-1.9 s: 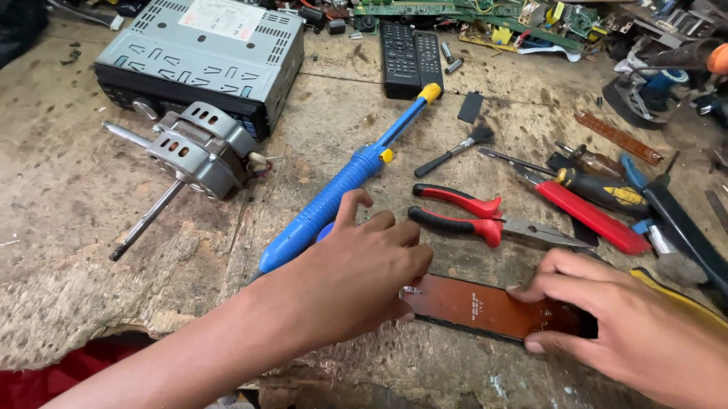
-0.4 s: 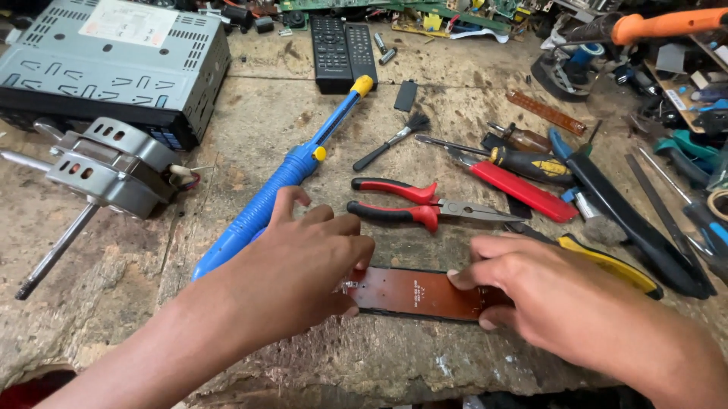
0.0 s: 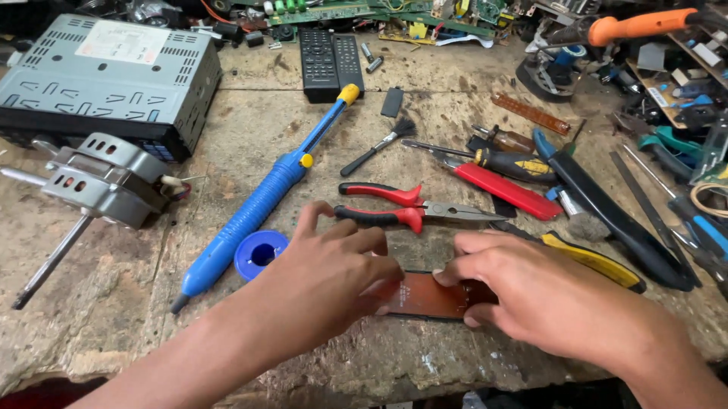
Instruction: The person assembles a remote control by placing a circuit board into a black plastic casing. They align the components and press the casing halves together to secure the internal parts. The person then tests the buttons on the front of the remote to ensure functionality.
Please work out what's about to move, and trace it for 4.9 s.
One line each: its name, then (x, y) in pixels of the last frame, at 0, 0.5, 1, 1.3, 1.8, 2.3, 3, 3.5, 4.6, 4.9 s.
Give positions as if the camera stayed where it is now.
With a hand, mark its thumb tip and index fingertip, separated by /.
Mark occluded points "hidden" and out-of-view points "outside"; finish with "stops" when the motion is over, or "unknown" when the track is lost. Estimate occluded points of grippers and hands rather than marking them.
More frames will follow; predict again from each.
black remote control (keypad half with brown circuit board): (407, 294) (424, 291) (428, 290) (430, 292) (373, 287) (340, 287) hidden hidden (392, 284) (408, 262)
black plastic back cover of the remote: (620, 218) (620, 218) (618, 221) (623, 189) (460, 287) (407, 280) (353, 291) (352, 291) (343, 275) (352, 266)
left hand: (397, 293)/(383, 292) (392, 289)/(385, 289) (392, 295)/(389, 291) (393, 294)/(388, 291) (376, 301)/(379, 274) (316, 319)/(319, 256) (335, 320)/(342, 253) (346, 314)/(354, 256) (340, 299)/(327, 282) (337, 266)/(350, 251)
right hand: (469, 325)/(452, 303) (587, 215)/(607, 173) (579, 219)/(612, 187) (599, 218)/(627, 159) (477, 330)/(457, 262) (445, 321)/(425, 250) (434, 322)/(405, 259) (420, 318)/(400, 265) (413, 292)/(438, 275) (435, 284)/(432, 234)

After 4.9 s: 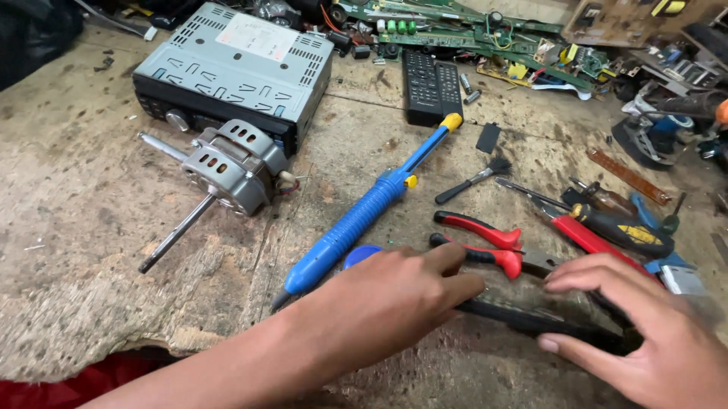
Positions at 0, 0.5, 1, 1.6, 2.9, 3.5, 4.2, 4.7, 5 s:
black remote control (keypad half with brown circuit board): (526, 318) (546, 277) (555, 291) (543, 297) (569, 273) (561, 281) (567, 254) (580, 272) (591, 284)
black plastic back cover of the remote: (529, 325) hidden hidden hidden hidden hidden hidden (589, 250) (601, 266)
left hand: (456, 306)/(469, 293) (439, 254)/(455, 245) (456, 263)/(470, 250) (488, 326)/(505, 240) (507, 272)/(498, 242) (505, 286)/(503, 255) (479, 260)/(465, 244) (474, 270)/(479, 250) (479, 261)/(491, 253)
right hand: (541, 345)/(546, 292) (607, 322)/(576, 258) (619, 355)/(580, 277) (617, 340)/(583, 292) (685, 288)/(626, 261) (652, 286)/(610, 263) (696, 248)/(658, 235) (724, 276)/(687, 250) outside/(709, 264)

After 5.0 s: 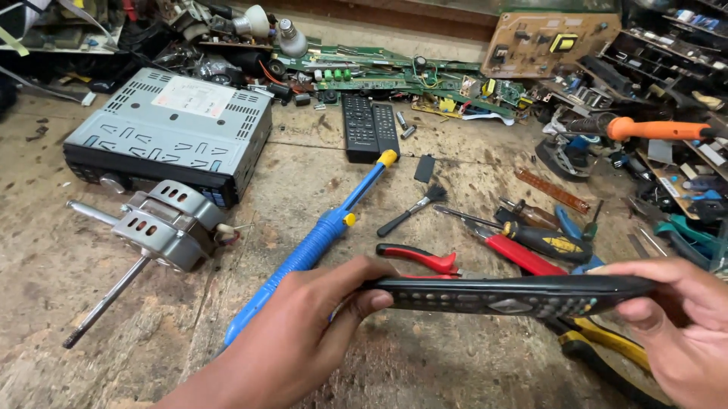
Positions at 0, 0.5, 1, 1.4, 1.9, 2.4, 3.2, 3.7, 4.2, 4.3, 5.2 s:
black remote control (keypad half with brown circuit board): (500, 301) (505, 366) (502, 343) (506, 334) (504, 333) (491, 301) (494, 275) (483, 220) (484, 212) (487, 213) (507, 264)
black plastic back cover of the remote: (506, 284) (511, 349) (508, 320) (512, 309) hidden hidden hidden hidden hidden hidden hidden
left hand: (387, 295)/(400, 286) (492, 390)/(483, 325) (476, 340)/(477, 308) (477, 327)/(484, 307) (493, 335)/(508, 316) (441, 308)/(446, 336) (423, 300)/(445, 302) (425, 271)/(445, 255) (432, 293)/(455, 253) (430, 295)/(452, 249) (430, 322)/(457, 277)
right hand: (620, 299)/(606, 268) (574, 385)/(538, 325) (570, 340)/(557, 300) (566, 321)/(563, 295) (581, 274)/(558, 267) (587, 242)/(572, 226) (592, 223)/(575, 205) (463, 280)/(454, 271) (472, 274)/(463, 265) (472, 279)/(461, 259) (558, 241)/(583, 185)

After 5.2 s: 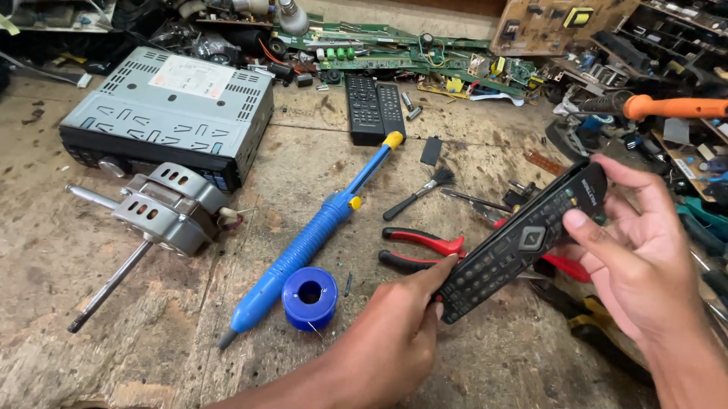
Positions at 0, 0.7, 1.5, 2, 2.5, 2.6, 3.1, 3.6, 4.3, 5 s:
black remote control (keypad half with brown circuit board): (518, 247) (521, 275) (524, 275) (520, 260) (486, 268) (485, 286) (489, 328) (481, 312) (465, 311) (466, 308)
left hand: (437, 305)/(465, 260) (456, 311)/(500, 276) (411, 275)/(439, 263) (407, 276)/(434, 263) (394, 253)/(407, 220) (403, 258)/(414, 226) (441, 284)/(466, 257) (430, 254)/(451, 249) (421, 242)/(443, 235) (425, 246)/(436, 240)
right hand: (571, 223)/(599, 165) (596, 221)/(587, 215) (596, 284)/(625, 242) (597, 299)/(628, 259) (544, 333)/(569, 281) (527, 361)/(547, 248) (478, 305)/(468, 315) (474, 294)/(471, 299) (462, 282)/(444, 291) (471, 295)/(442, 284)

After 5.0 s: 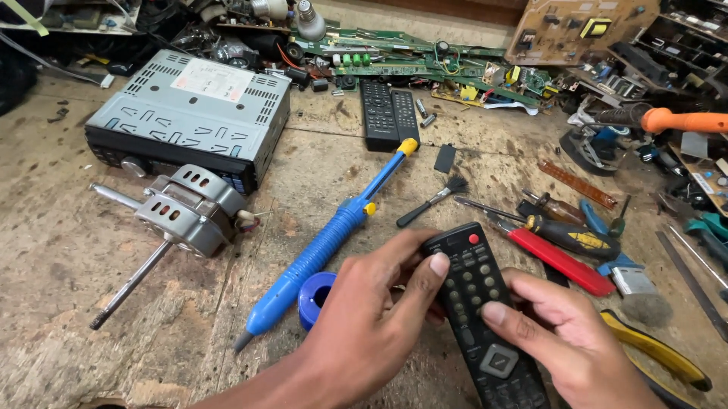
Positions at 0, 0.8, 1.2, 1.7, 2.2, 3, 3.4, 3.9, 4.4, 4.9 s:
black remote control (keypad half with brown circuit board): (485, 320) (472, 336) (481, 322) (459, 300) (464, 294) (465, 287) (446, 262) (444, 260) (460, 249) (462, 247)
left hand: (448, 258)/(457, 252) (445, 260)/(461, 262) (470, 305)/(501, 256) (445, 267)/(457, 273) (452, 263)/(460, 266) (446, 267)/(467, 241) (430, 252)/(441, 222) (426, 253)/(440, 231) (447, 283)/(470, 258) (451, 278)/(467, 256)
right hand: (487, 307)/(457, 295) (493, 310)/(477, 311) (503, 294)/(488, 295) (488, 297)/(462, 262) (471, 302)/(449, 263) (470, 286)/(449, 262) (466, 304)/(449, 260) (463, 295)/(449, 251) (475, 283)/(452, 248) (480, 284)/(452, 234)

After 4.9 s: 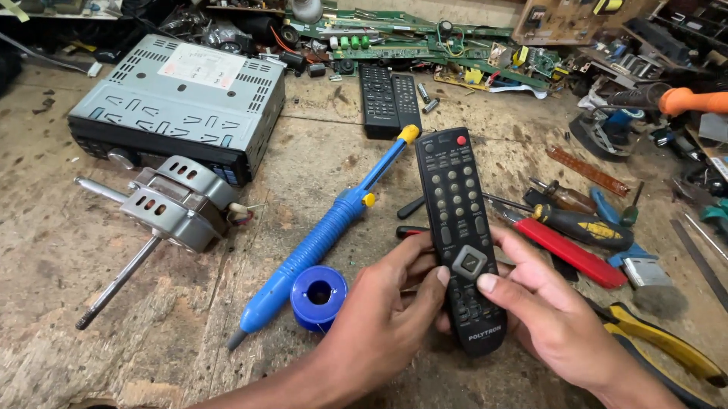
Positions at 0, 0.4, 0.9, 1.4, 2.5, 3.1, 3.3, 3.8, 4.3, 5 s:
black remote control (keypad half with brown circuit board): (463, 241) (458, 236) (443, 227) (433, 231) (434, 215) (412, 204) (407, 205) (435, 207) (440, 253) (440, 272)
left hand: (451, 274)/(469, 251) (448, 269)/(461, 250) (431, 255)/(434, 247) (427, 251)/(429, 249) (430, 255)/(439, 251) (419, 245)/(424, 235) (412, 241)/(422, 218) (460, 274)/(461, 243) (475, 268)/(474, 270) (493, 294)/(487, 277)
right hand: (482, 280)/(453, 227) (472, 282)/(454, 228) (445, 317)/(451, 215) (448, 314)/(441, 222) (467, 297)/(447, 238) (452, 297)/(430, 251) (451, 291)/(434, 257) (495, 274)/(478, 252) (497, 310)/(466, 277) (500, 317)/(472, 305)

